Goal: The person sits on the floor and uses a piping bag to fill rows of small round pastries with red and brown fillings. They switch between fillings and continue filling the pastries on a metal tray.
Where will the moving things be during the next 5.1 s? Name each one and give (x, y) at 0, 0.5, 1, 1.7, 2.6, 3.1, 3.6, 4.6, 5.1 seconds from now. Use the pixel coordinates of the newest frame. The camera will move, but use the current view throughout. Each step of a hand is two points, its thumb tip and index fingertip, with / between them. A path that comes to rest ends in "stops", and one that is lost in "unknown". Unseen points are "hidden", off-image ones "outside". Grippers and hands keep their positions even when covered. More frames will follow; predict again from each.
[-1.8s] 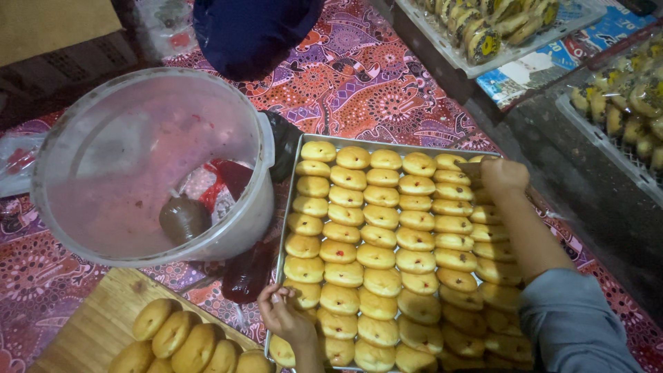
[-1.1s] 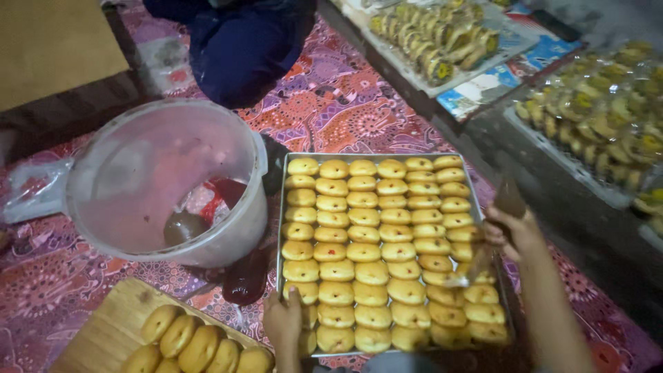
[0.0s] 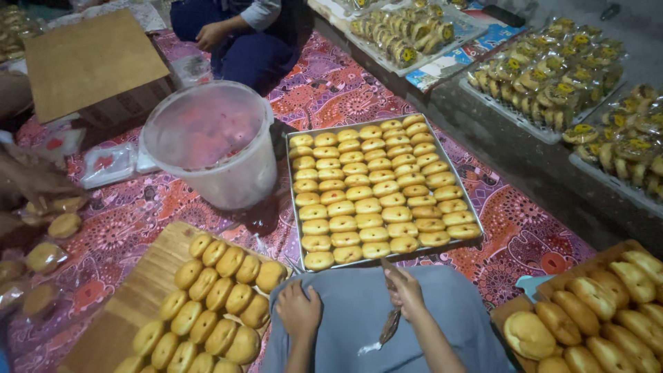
nearly empty chocolate piping bag: (395, 300) (406, 291) (408, 295) (411, 299) (421, 284) (399, 251) (398, 252) (428, 268) (419, 251)
right hand: (387, 272)/(387, 270) (387, 262)/(387, 265) (383, 266)/(394, 262) (388, 270)/(398, 271) (390, 256)/(404, 254) (382, 250)/(387, 245) (375, 247)/(383, 250) (390, 243)/(403, 250) (380, 231)/(386, 233)

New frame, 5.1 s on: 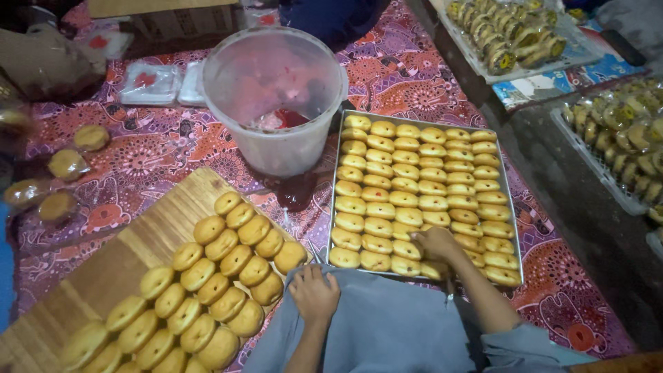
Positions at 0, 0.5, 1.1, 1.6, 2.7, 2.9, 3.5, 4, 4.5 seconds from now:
nearly empty chocolate piping bag: (445, 269) (432, 272) (437, 274) (438, 253) (430, 236) (423, 233) (420, 232) (429, 240) (427, 271)
left hand: (329, 274)/(318, 267) (328, 274)/(317, 266) (329, 274)/(318, 267) (328, 273)/(317, 265) (327, 273)/(318, 266) (328, 274)/(317, 268) (326, 274)/(317, 268) (328, 274)/(318, 267) (362, 277)/(363, 272)
right hand: (412, 237)/(415, 240) (409, 236)/(413, 244) (416, 238)/(415, 238) (429, 237)/(425, 235) (419, 219)/(427, 222) (412, 223)/(421, 227) (416, 222)/(423, 237) (425, 222)/(428, 236) (440, 259)/(427, 245)

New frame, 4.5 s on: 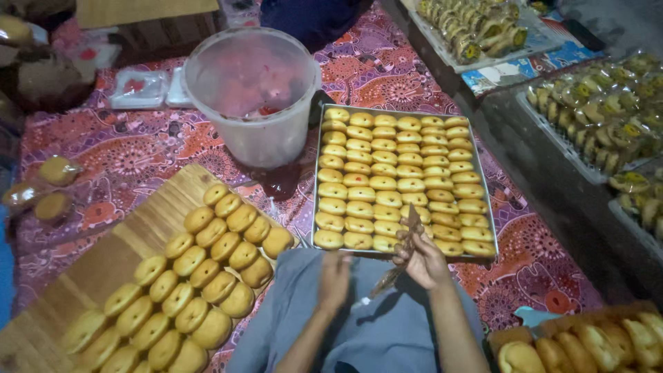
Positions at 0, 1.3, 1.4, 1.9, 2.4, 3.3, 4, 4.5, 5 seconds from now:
nearly empty chocolate piping bag: (406, 247) (404, 266) (406, 265) (411, 263) (420, 260) (411, 198) (400, 191) stops
left hand: (347, 258)/(348, 254) (398, 297)/(393, 297) (400, 299)/(394, 303) (397, 317)/(394, 319) (396, 331)/(392, 333) (323, 257)/(309, 253) stops
right hand: (417, 234)/(405, 222) (407, 249)/(406, 251) (411, 241)/(409, 245) (416, 230)/(413, 229) (421, 228)/(426, 233) (405, 193)/(407, 193) (398, 198)/(406, 196) (391, 188)/(400, 190) (397, 195)/(402, 200)

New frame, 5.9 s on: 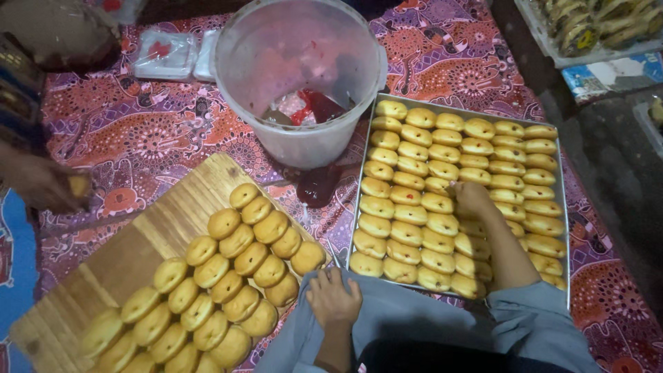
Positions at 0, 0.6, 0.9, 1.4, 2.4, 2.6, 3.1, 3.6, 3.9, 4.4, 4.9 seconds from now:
nearly empty chocolate piping bag: (456, 190) (450, 188) (452, 191) (459, 198) (455, 229) (455, 228) (455, 222) (454, 220) (459, 211) (412, 184) hidden
right hand: (449, 185)/(454, 188) (447, 181)/(451, 190) (451, 185)/(459, 198) (454, 202)/(457, 203) (448, 195)/(453, 194) (446, 187)/(452, 197) (449, 186)/(450, 188) (449, 188)/(452, 188) (453, 186)/(451, 189) (419, 164)/(406, 159) (330, 120)/(329, 111)

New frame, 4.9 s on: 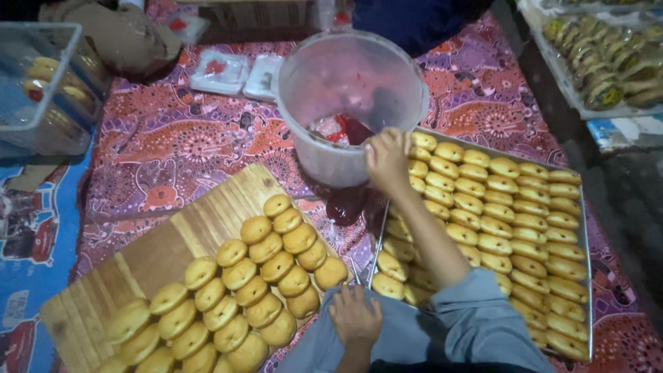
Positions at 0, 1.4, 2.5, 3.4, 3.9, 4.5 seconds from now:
translucent plastic bucket: (350, 107) (363, 190) (359, 115) (391, 138) stops
full chocolate piping bag: (316, 136) (366, 177) (322, 270) outside outside outside
left hand: (374, 301)/(359, 290) (328, 171)/(322, 164) (274, 277)/(293, 261) outside outside outside
right hand: (371, 147)/(370, 139) (371, 271)/(371, 264) (369, 166)/(364, 153) outside outside outside

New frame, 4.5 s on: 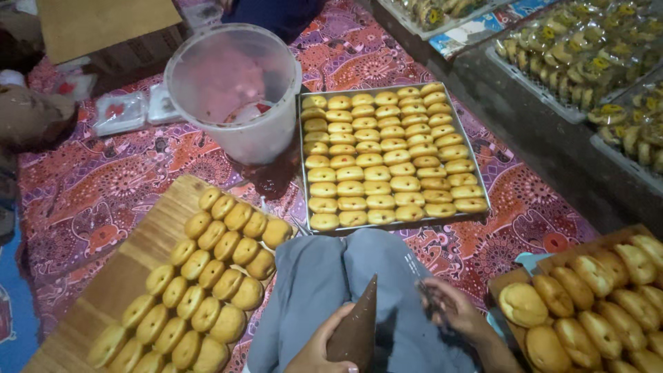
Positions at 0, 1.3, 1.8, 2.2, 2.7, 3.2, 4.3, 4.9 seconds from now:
full chocolate piping bag: (355, 331) (366, 347) (369, 349) (369, 348) (369, 347) (370, 345) (388, 253) (389, 162)
black-handled scissors: (429, 300) (433, 313) (441, 314) (439, 313) (438, 311) (446, 266) (461, 263) hidden
left hand: (355, 369)/(360, 309) outside/(371, 323) outside/(374, 327) outside/(375, 326) outside/(373, 324) outside/(376, 324) (373, 244)/(356, 233) (389, 166)/(378, 153)
right hand: (437, 317)/(424, 285) (450, 339)/(426, 306) (457, 343)/(433, 308) (454, 342)/(431, 308) (456, 338)/(430, 305) (451, 275)/(442, 264) (385, 220)/(378, 218) (373, 146)/(372, 151)

